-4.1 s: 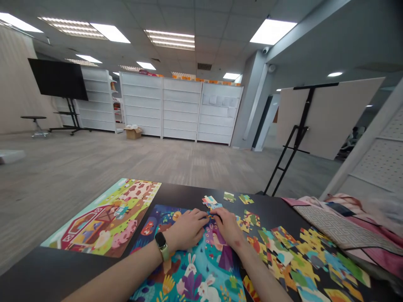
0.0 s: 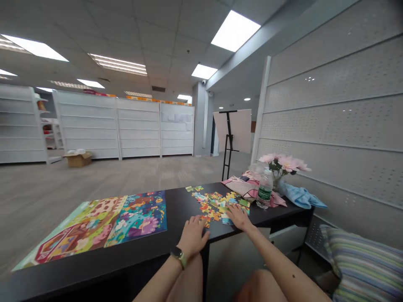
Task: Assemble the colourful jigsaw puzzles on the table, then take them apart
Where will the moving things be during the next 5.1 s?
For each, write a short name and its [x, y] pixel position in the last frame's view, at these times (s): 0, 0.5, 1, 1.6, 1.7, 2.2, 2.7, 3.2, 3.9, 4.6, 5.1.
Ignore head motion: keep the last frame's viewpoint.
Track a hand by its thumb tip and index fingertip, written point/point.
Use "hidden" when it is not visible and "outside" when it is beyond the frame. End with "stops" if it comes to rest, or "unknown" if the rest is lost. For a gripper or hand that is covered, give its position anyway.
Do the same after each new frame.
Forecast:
orange lion-paws puzzle piece: [205, 221] [196, 233] [191, 218] [184, 213] [184, 215] [186, 217] [186, 219] [189, 216] [185, 214] [180, 212] [180, 211]
yellow-orange patterned puzzle piece: hidden [207, 211] [204, 199] [194, 199] stops
orange lion-face puzzle piece: hidden [205, 207] [205, 207] [204, 207] [203, 207] [194, 206] [186, 211] [190, 209] [187, 211] [182, 211] [182, 210]
orange and yellow edge puzzle piece: hidden [238, 215] [238, 215] [238, 215] [238, 215] [238, 215] [238, 215] [238, 214] [239, 213] [188, 207] [189, 208]
left hand: [208, 233]/[208, 224] [194, 235]/[197, 232] [186, 215]/[195, 218] [184, 214]/[186, 207] [184, 215]/[186, 207] [189, 218]/[186, 205] [188, 218]/[187, 209] [189, 215]/[192, 211] [185, 217]/[188, 212] [183, 221]/[183, 211] [182, 220]/[184, 211]
right hand: [228, 211]/[227, 205] [212, 229]/[206, 224] [209, 228]/[207, 216] [205, 210]/[203, 204] [204, 209]/[201, 202] [195, 201]/[188, 196] [187, 205]/[182, 201] [229, 208]/[225, 206] [243, 213]/[245, 210] [193, 213]/[198, 213] [191, 217]/[192, 218]

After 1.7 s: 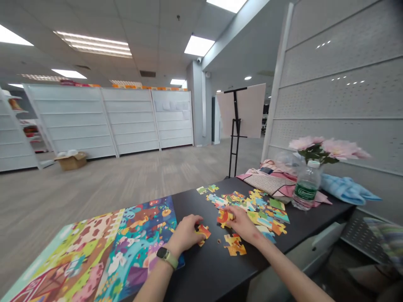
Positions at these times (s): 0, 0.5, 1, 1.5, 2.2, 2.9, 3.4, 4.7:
orange lion-paws puzzle piece: [203, 234] [208, 239] [207, 242] [212, 240] [209, 242] [201, 242] [201, 242] [202, 254]
orange lion-face puzzle piece: [225, 218] [213, 218] [205, 228] [209, 224] [206, 228] [200, 229] [199, 229] hidden
orange and yellow edge puzzle piece: [279, 228] [279, 228] [279, 228] [280, 228] [282, 229] [210, 230] [214, 234] [215, 247]
left hand: [204, 236]/[203, 222] [212, 241]/[203, 219] [209, 239]/[205, 223] [212, 236]/[213, 227] [207, 241]/[209, 230] [204, 247]/[201, 230] [203, 247]/[203, 230] [204, 251]/[212, 241]
right hand: [228, 222]/[222, 211] [214, 212]/[204, 205] [206, 220]/[197, 214] [265, 220]/[257, 216] [287, 227]/[285, 219] [215, 232]/[223, 231] [214, 238]/[215, 239] [234, 195]/[234, 192]

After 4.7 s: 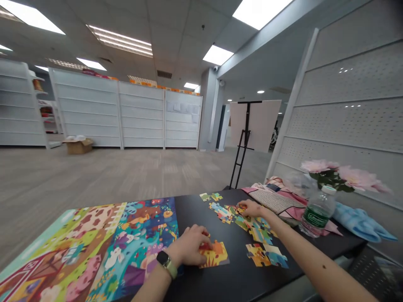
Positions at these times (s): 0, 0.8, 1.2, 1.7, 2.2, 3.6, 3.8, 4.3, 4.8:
orange lion-paws puzzle piece: [205, 259] [205, 259] [205, 259] [217, 252] hidden [214, 245] stops
yellow-orange patterned puzzle piece: [258, 255] [258, 255] [258, 255] [258, 255] hidden [237, 281] [223, 268] [217, 266] [228, 271]
orange and yellow edge puzzle piece: [220, 254] [220, 254] [220, 254] [229, 247] hidden [226, 239] stops
yellow lion-mane puzzle piece: [241, 209] [216, 235] [215, 239] [217, 229] hidden [217, 224] stops
grey, teal and yellow puzzle piece: hidden hidden hidden [244, 210] [230, 246] [212, 297] [213, 297] [212, 297] [214, 300]
left hand: [205, 263]/[214, 254] [209, 267]/[211, 236] [210, 269]/[216, 248] [218, 257]/[219, 237] [224, 240]/[218, 235] outside/[210, 286] outside/[204, 275] outside/[209, 278] outside/[218, 291]
right hand: [238, 208]/[238, 205] [217, 236]/[217, 230] [215, 243]/[217, 237] [240, 201]/[241, 198] [233, 246]/[233, 244] [224, 285]/[221, 265] [208, 274]/[208, 259] [224, 293]/[214, 284] [223, 300]/[217, 285]

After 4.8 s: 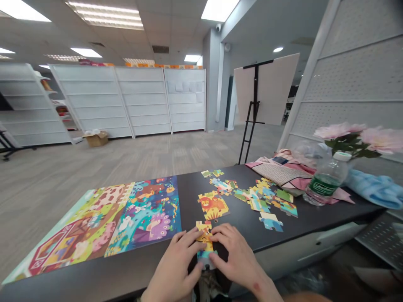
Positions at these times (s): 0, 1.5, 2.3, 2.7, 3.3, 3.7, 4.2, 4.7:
grey, teal and yellow puzzle piece: [205, 253] [205, 258] [205, 262] [205, 262] [205, 258] [205, 255] [207, 254] [235, 231]
left hand: [198, 264]/[209, 247] [199, 276]/[208, 254] [199, 275]/[208, 254] [199, 275]/[208, 255] [201, 274]/[202, 241] [204, 267]/[203, 238] [204, 262]/[203, 235] [205, 256]/[205, 234]
right hand: [214, 254]/[209, 243] [214, 249]/[204, 243] [217, 240]/[207, 241] [213, 239]/[210, 242] [215, 270]/[211, 255] [216, 264]/[210, 264] [220, 267]/[217, 270] [238, 228]/[230, 224]

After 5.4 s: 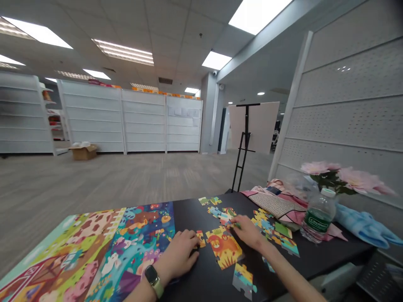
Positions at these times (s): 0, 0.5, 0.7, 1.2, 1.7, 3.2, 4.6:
yellow-orange patterned puzzle piece: [199, 239] [191, 234] [191, 236] [189, 239] [185, 241] [192, 233] [194, 231]
yellow and coral puzzle piece: [232, 222] [222, 216] [225, 213] [205, 231] [192, 239] [204, 230] [204, 230]
left hand: [198, 252]/[201, 247] [217, 275]/[221, 255] [199, 257]/[205, 240] [189, 250]/[191, 236] [185, 251]/[189, 237] [185, 238]/[193, 233] [184, 235]/[195, 226]
right hand: [234, 226]/[229, 224] [229, 223]/[223, 213] [232, 221]/[225, 208] [214, 228]/[209, 221] [200, 236]/[195, 231] [242, 226]/[234, 223] [218, 228]/[214, 224]

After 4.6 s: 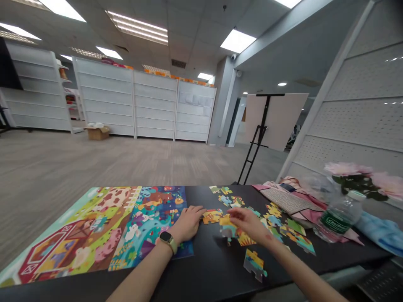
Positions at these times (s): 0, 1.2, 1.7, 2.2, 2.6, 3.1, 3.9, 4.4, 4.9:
grey, teal and yellow puzzle piece: [254, 264] [254, 264] [256, 267] [234, 244] [226, 246] [222, 258] [210, 253] [207, 238] [207, 240]
yellow and teal puzzle piece: [228, 228] [214, 232] [216, 232] [212, 235] [211, 234] [219, 236] stops
left hand: [198, 219]/[208, 212] [209, 231]/[212, 227] [212, 234]/[212, 225] [213, 241]/[209, 228] [212, 240]/[209, 226] [204, 226]/[216, 228] [210, 268]/[208, 242] [207, 252]/[211, 234] [209, 252]/[215, 244]
right hand: [232, 217]/[228, 213] [253, 247]/[244, 239] [251, 273]/[246, 258] [238, 257]/[230, 231] [233, 259]/[227, 238] [229, 269]/[221, 255] [239, 246]/[230, 242] [236, 248]/[228, 246] [237, 250]/[227, 249]

